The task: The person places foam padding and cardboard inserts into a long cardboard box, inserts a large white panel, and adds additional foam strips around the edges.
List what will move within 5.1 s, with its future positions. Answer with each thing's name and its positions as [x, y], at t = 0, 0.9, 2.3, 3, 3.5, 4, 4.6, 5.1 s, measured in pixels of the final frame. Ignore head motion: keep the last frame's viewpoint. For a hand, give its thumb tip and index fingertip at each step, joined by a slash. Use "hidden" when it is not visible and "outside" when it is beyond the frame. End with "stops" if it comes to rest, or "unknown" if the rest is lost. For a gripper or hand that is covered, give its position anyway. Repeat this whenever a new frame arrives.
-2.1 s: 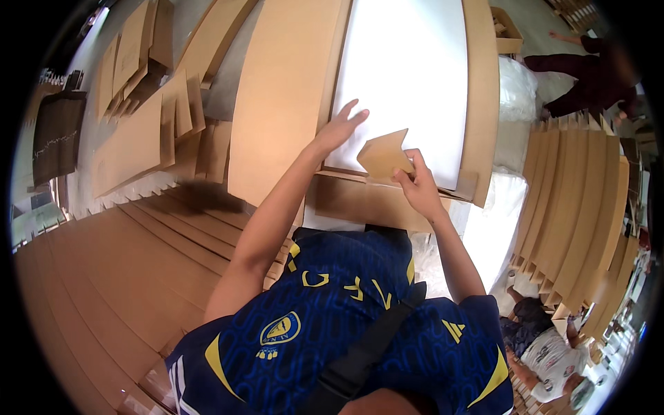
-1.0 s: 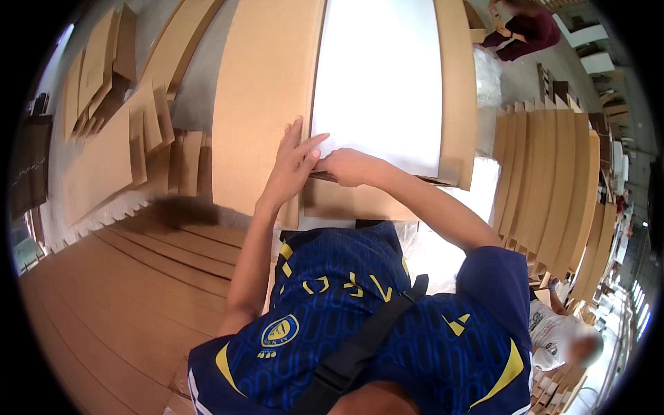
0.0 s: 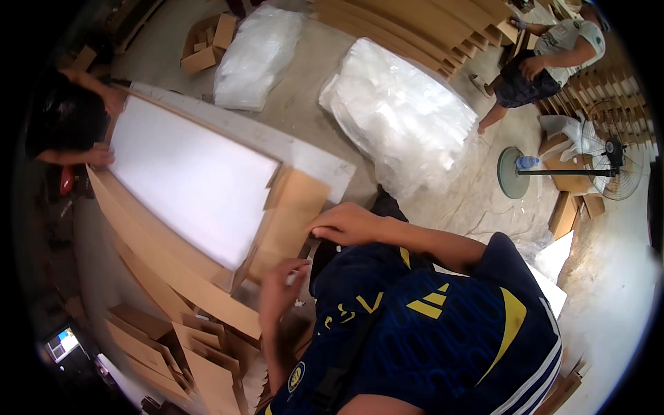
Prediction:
long white foam strip: hidden hidden hidden hidden hidden hidden [398, 124] [410, 134]
left hand: [306, 270]/[306, 262] [389, 164]/[385, 158] [417, 135]/[424, 133] [404, 139]/[417, 140] [398, 143]/[411, 144] [387, 144]/[395, 144] [424, 164]/[413, 154] [429, 186]/[421, 180]
right hand: [318, 234]/[311, 231] [431, 158]/[432, 154] [407, 157]/[414, 140] [411, 155]/[414, 141] [410, 161]/[410, 149] [403, 163]/[407, 148] [397, 120]/[404, 101] [400, 122]/[403, 105]

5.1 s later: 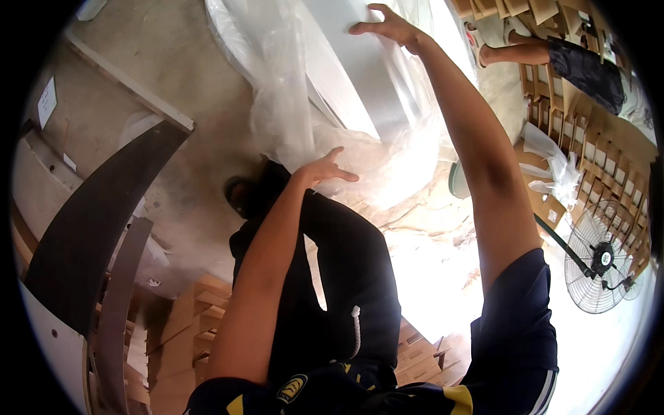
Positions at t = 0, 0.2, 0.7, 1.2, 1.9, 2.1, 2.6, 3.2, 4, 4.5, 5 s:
long white foam strip: [363, 67] [346, 70] [352, 85] [389, 70] [538, 356] hidden hidden hidden hidden hidden hidden
long white foam strip: hidden hidden [371, 102] [498, 160] hidden hidden hidden hidden hidden hidden hidden
left hand: [357, 179]/[345, 151] [349, 124]/[334, 104] [386, 132]/[354, 110] [317, 9]/[341, 11] [448, 364]/[431, 304] [457, 376]/[458, 323] outside unknown
right hand: [352, 36]/[373, 10] [307, 41]/[335, 19] [393, 147]/[394, 139] [382, 203]/[389, 192] [453, 366]/[461, 323] [468, 382]/[486, 347] outside unknown

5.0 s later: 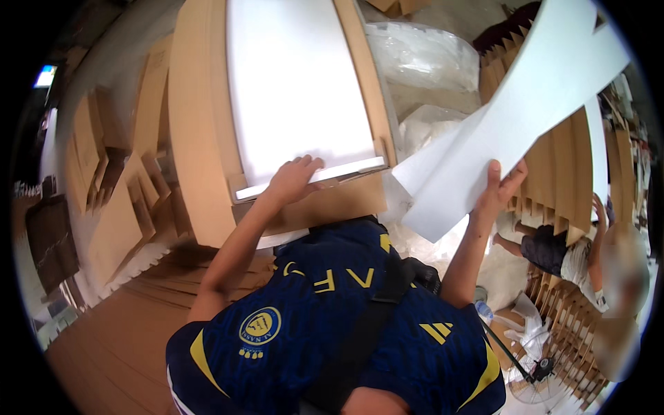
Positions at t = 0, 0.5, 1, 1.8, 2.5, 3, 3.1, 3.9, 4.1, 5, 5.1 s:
long white foam strip: [510, 119] [370, 82] [308, 100] [216, 62] [215, 88] [215, 88] [215, 88] [215, 88] [215, 88] hidden hidden
long white foam strip: [539, 109] [337, 106] [272, 106] [350, 29] [354, 62] [339, 36] [339, 36] [339, 36] [339, 36] hidden hidden
short white foam strip: [313, 176] [278, 186] [278, 186] [278, 186] [311, 178] [290, 176] [290, 176] [290, 176] [290, 176] hidden hidden
long cardboard box with white lining: [296, 83] [296, 83] [296, 83] [296, 83] [296, 83] [296, 83] [296, 83] [298, 44] stops
left hand: [322, 185]/[320, 169] [282, 132]/[310, 113] [288, 145]/[288, 133] [230, 119]/[214, 108] [350, 185]/[343, 167] [321, 183]/[315, 162] [275, 184]/[264, 169] [236, 179]/[228, 154] [233, 184]/[228, 164] [78, 197]/[75, 193] [92, 200]/[88, 196]
right hand: [496, 159]/[514, 153] [378, 130]/[393, 105] [334, 126]/[342, 115] [356, 68]/[367, 52] [360, 77]/[366, 52] [348, 109]/[342, 90] [371, 126]/[371, 99] [376, 143]/[388, 134] [361, 184]/[380, 168] [298, 234]/[301, 232] [296, 237]/[301, 235]

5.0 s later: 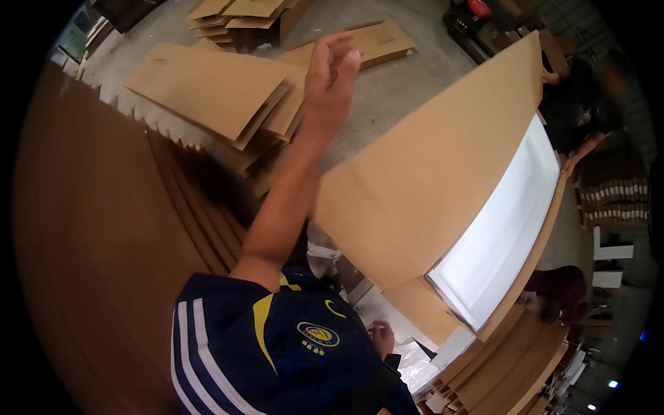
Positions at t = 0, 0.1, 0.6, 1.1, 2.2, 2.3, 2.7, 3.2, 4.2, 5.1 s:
long empty cardboard box: [213, 88] [213, 88] [218, 77] [234, 64] [251, 98] [251, 97] [325, 83] [501, 332] [522, 298] [531, 313]
left hand: [370, 67]/[360, 47] [345, 86]/[341, 68] [247, 127]/[252, 130] [265, 125]/[269, 127] [293, 182]/[299, 161] [295, 176]/[302, 158] [318, 110]/[333, 92] [419, 403]/[436, 394] [405, 359]/[404, 346] [415, 259]/[421, 241]
right hand: [376, 325]/[374, 323] [371, 324]/[371, 323] [362, 312]/[360, 314] [330, 214]/[325, 221] [327, 196]/[319, 194] [331, 196]/[325, 192] [376, 152]/[372, 154] [420, 319]/[417, 310] [412, 372]/[419, 371] [488, 408]/[491, 404]

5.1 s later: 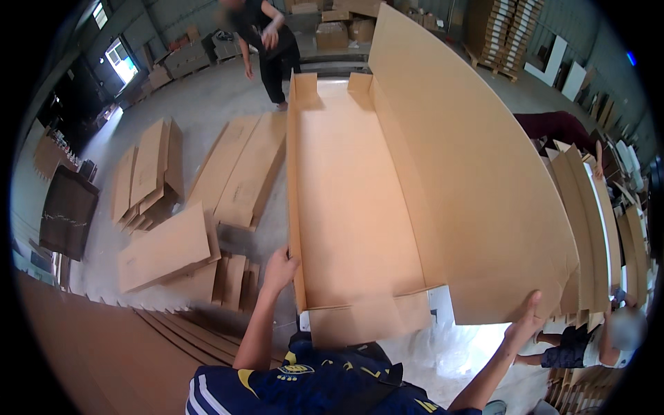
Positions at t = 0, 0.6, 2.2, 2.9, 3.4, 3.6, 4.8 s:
long empty cardboard box: [358, 192] [398, 197] [372, 210] [366, 199] stops
left hand: [294, 259]/[294, 244] [373, 215]/[356, 196] [329, 255]/[331, 239] outside [348, 383]/[367, 375] [371, 350]/[376, 341] [280, 400]/[296, 407]
right hand: [539, 294]/[546, 285] [519, 291]/[509, 287] [450, 284]/[445, 284] [472, 331]/[467, 329] [354, 403]/[337, 399] [343, 385]/[346, 371] [313, 378]/[328, 370]

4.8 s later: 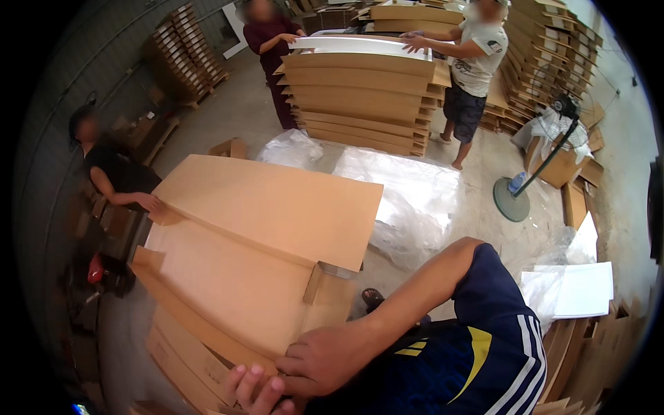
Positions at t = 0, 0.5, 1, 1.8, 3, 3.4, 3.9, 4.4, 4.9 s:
left hand: outside/[285, 414] outside outside [485, 293]/[472, 269] [447, 334]/[446, 322] [498, 315]/[498, 307] [539, 300]/[559, 271] unknown
right hand: [301, 389]/[293, 376] [316, 400]/[318, 387] [445, 305]/[448, 276] [481, 303]/[471, 290] [441, 343]/[439, 326] [486, 329]/[487, 314] [532, 300]/[533, 286] [543, 297]/[536, 296] [571, 264]/[566, 261]

